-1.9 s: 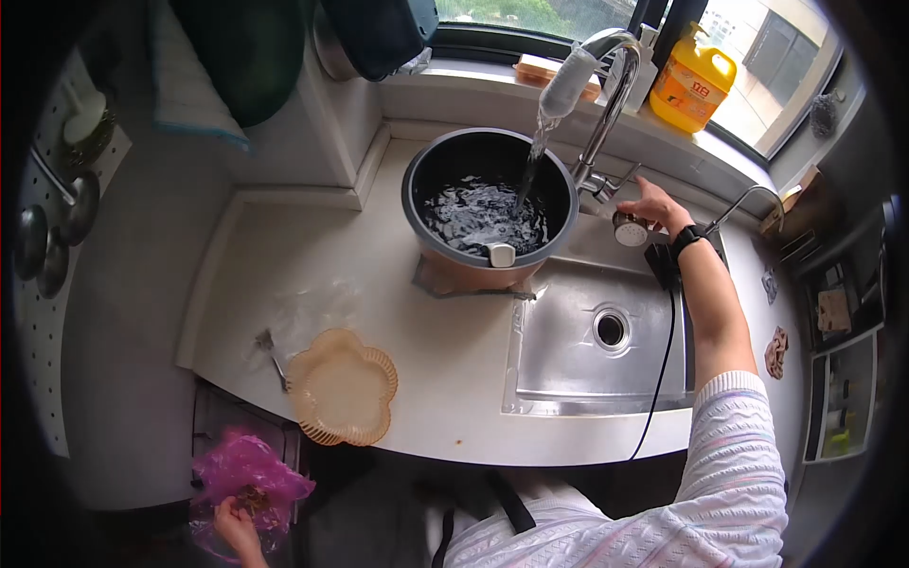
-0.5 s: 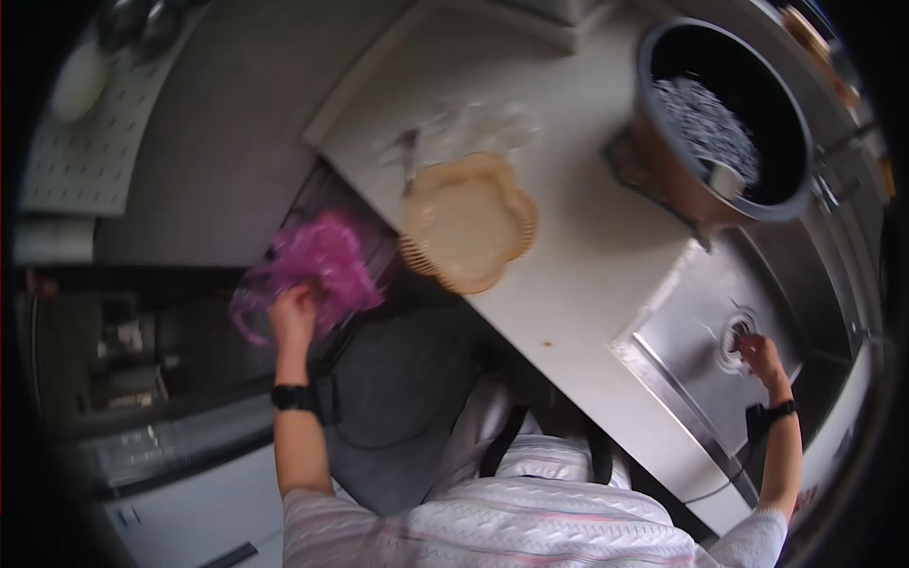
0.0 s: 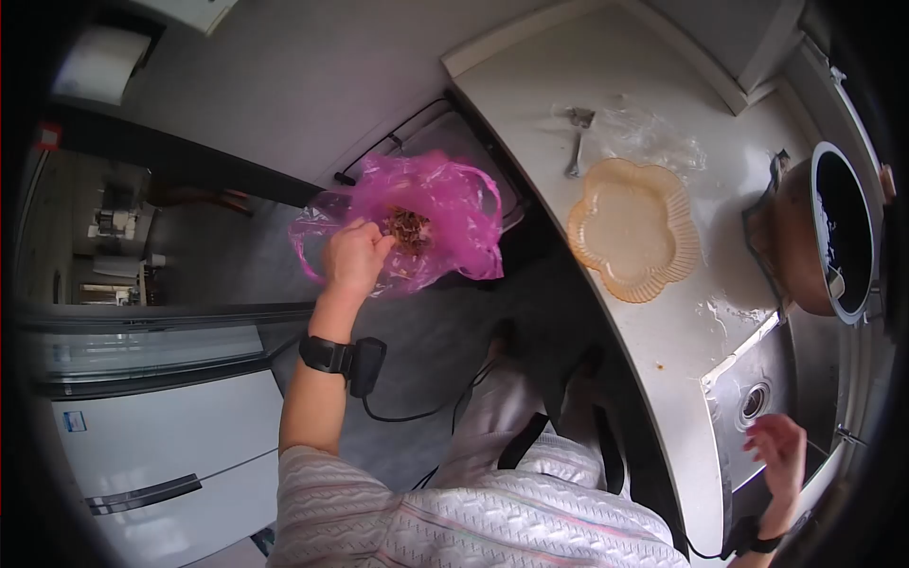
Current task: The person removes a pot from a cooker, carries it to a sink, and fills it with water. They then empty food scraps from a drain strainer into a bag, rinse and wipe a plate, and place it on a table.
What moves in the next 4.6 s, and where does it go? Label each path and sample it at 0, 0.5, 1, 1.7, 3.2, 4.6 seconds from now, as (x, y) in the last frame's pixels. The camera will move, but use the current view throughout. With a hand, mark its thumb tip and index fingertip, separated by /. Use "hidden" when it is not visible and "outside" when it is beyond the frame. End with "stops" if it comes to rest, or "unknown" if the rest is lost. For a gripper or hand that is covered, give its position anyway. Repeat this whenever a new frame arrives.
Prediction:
pink plastic bag with food scraps: (412, 224) (401, 217) (377, 181) (391, 193) (412, 186) (412, 186)
amber flower-shaped plastic plate: (633, 230) (633, 230) (633, 230) (633, 230) (633, 230) (790, 439)
left hand: (386, 240)/(380, 241) (347, 260)/(356, 247) (294, 188)/(299, 182) (336, 253)/(334, 215) (240, 173)/(239, 158) (790, 432)/(806, 414)
right hand: (757, 430)/(755, 421) (457, 257)/(470, 255) (428, 154)/(435, 173) (416, 195)/(421, 171) (551, 366)/(567, 339) outside/(650, 567)

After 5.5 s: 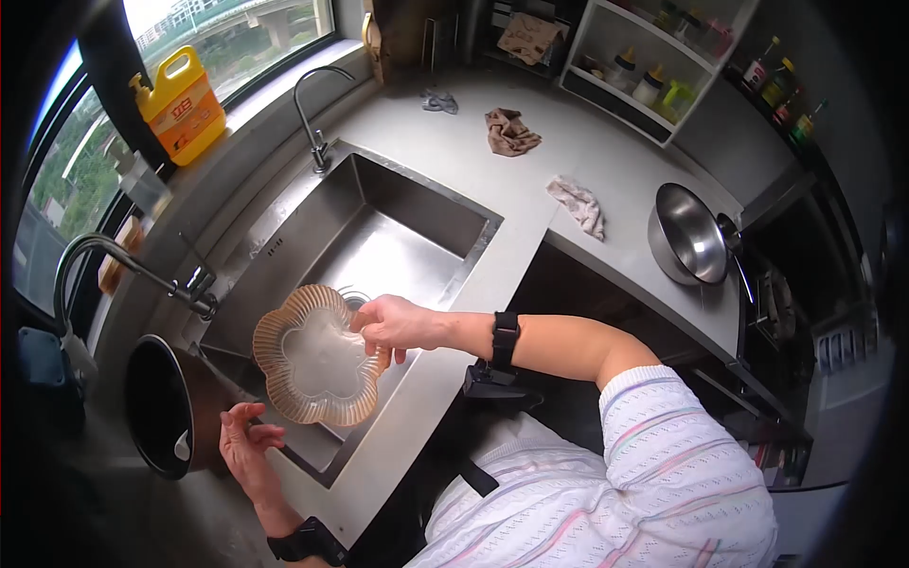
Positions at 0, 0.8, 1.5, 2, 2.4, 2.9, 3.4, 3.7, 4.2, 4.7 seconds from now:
amber flower-shaped plastic plate: (321, 355) (456, 288) (411, 314) (405, 288) (401, 292) (355, 327) (286, 339) (274, 348) (314, 327) (305, 324)
white dishcloth: (577, 204) (577, 204) (577, 204) (577, 204) (524, 197) (359, 331) (330, 340) (312, 367) (366, 334) (350, 324)
chrome gooseneck faucet with filter sleeve: (107, 253) (107, 253) (107, 253) (107, 253) (107, 253) (107, 253) (107, 253) (107, 253) (93, 244) (133, 262)
left hand: (226, 412)/(248, 408) (408, 285)/(408, 282) (333, 362)/(311, 348) (401, 309)/(393, 298) (395, 321)/(373, 299) (341, 363)/(308, 328) (271, 385)/(246, 352) (247, 393)/(200, 351) (114, 336)/(90, 313) (271, 334)/(263, 295)
right hand: (374, 336)/(357, 333) (505, 270)/(490, 269) (452, 288)/(450, 301) (533, 217)/(526, 199) (528, 193)/(520, 191) (351, 320)/(337, 317) (288, 318)/(303, 329) (267, 342)/(274, 354) (321, 339)/(322, 345) (306, 330)/(310, 338)

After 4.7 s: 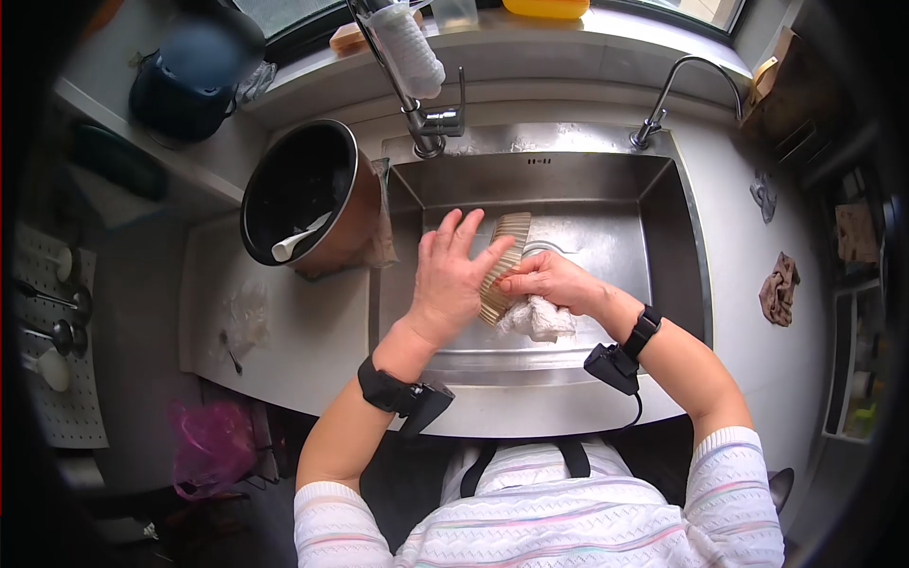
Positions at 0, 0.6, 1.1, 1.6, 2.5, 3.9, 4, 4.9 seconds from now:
amber flower-shaped plastic plate: (504, 266) (501, 272) (484, 262) (436, 254) (484, 255) (457, 262) (460, 260) (461, 273)
white dishcloth: (540, 318) (546, 322) (539, 308) (489, 138) (471, 225) (551, 282) (563, 269) (487, 142)
left hand: (470, 260)/(501, 225) (436, 263)/(442, 244) (442, 285)/(459, 285) (420, 273)/(419, 259) (485, 254)/(490, 245) (431, 274)/(426, 245) (426, 270)/(425, 235) (432, 292)/(422, 265)
right hand: (502, 284)/(497, 288) (509, 293)/(503, 294) (515, 266)/(503, 271) (485, 128)/(456, 107) (469, 232)/(457, 216) (526, 252)/(529, 256) (536, 239)/(537, 238) (463, 117)/(459, 91)

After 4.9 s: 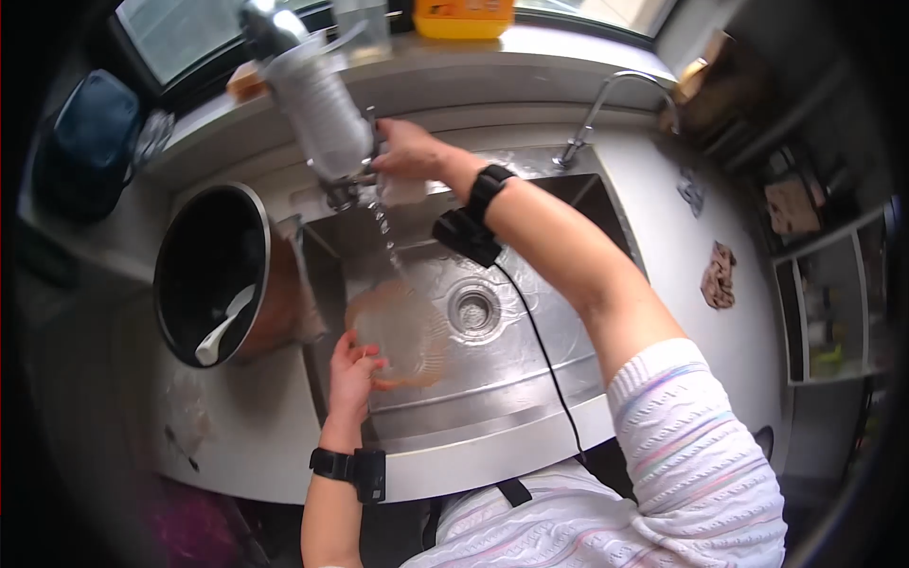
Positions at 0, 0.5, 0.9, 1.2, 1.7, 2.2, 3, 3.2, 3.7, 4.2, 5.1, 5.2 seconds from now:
amber flower-shaped plastic plate: (398, 334) (414, 319) (483, 327) (488, 337) (402, 360) (362, 375) (312, 500) (305, 559) outside outside hidden hidden
white dishcloth: (403, 185) (596, 218) (655, 244) (655, 244) (655, 244) (655, 244) (655, 244) hidden hidden hidden hidden hidden
stainless steel basin: hidden (743, 475) (743, 475) (745, 477) (728, 402) (548, 304) (409, 353) (409, 353) (409, 353) hidden hidden hidden
chrome gooseneck faucet with filter sleeve: (305, 92) (286, 94) (286, 94) (286, 94) (286, 94) (286, 94) (286, 94) (286, 94) hidden hidden hidden hidden
left hand: (372, 361)/(355, 330) (378, 338)/(387, 295) (461, 338)/(465, 308) (470, 344)/(469, 313) (368, 385)/(369, 349) (310, 418)/(309, 391) (318, 536)/(287, 508) outside/(288, 558) outside outside unknown
right hand: (378, 164)/(371, 133) (628, 203)/(620, 185) (742, 431)/(715, 427) (718, 503)/(708, 498) (709, 461)/(703, 459) (615, 325)/(606, 326) (511, 323)/(512, 314) (448, 384)/(445, 360) outside outside unknown

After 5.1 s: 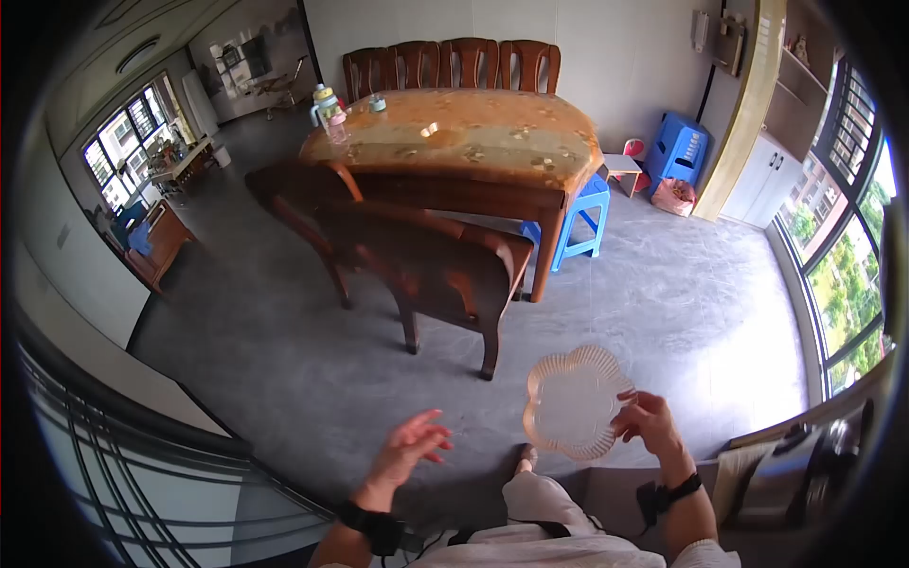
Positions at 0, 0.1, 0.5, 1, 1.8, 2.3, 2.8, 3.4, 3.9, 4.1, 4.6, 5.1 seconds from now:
amber flower-shaped plastic plate: (578, 402) (591, 339) (576, 188) (563, 157) (564, 146) (561, 155) (554, 155) (572, 164) (545, 196) (567, 218) (567, 323) (478, 394)
amber flower-shaped plastic plate: (440, 136) (440, 136) (440, 136) (440, 136) (440, 136) (441, 138) (510, 127) (568, 159) (571, 157) (567, 198) (564, 318) (473, 392)
left hand: (437, 436)/(438, 413) (418, 390)/(416, 372) (341, 300)/(335, 294) (438, 357)/(429, 371) (455, 136)/(447, 141) (436, 147)/(433, 149) (489, 129)/(485, 125) (548, 163)/(544, 159) (538, 203)/(528, 200) (559, 230)/(546, 225) (556, 337)/(539, 335) (463, 421)/(443, 418)
right hand: (627, 406)/(621, 400) (636, 340)/(630, 338) (610, 185)/(606, 186) (587, 146)/(584, 150) (584, 137)/(581, 143) (582, 146)/(579, 152) (573, 147)/(570, 151) (589, 158)/(581, 160) (595, 147)/(589, 149) (588, 178)/(579, 182) (566, 292)/(553, 291) (478, 356)/(463, 356)

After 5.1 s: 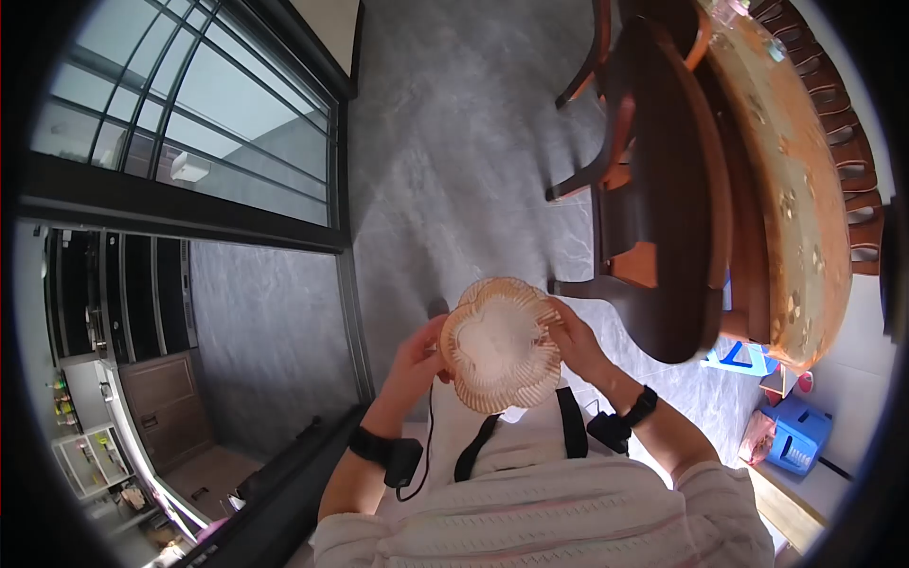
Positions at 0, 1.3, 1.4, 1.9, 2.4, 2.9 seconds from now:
amber flower-shaped plastic plate: (500, 349) outside outside outside outside (751, 18)
amber flower-shaped plastic plate: (501, 341) outside outside outside outside (752, 22)
left hand: (454, 352)/(453, 320) outside outside outside outside (752, 11)/(751, 15)
right hand: (553, 326)/(548, 302) outside outside outside/(579, 4) outside outside

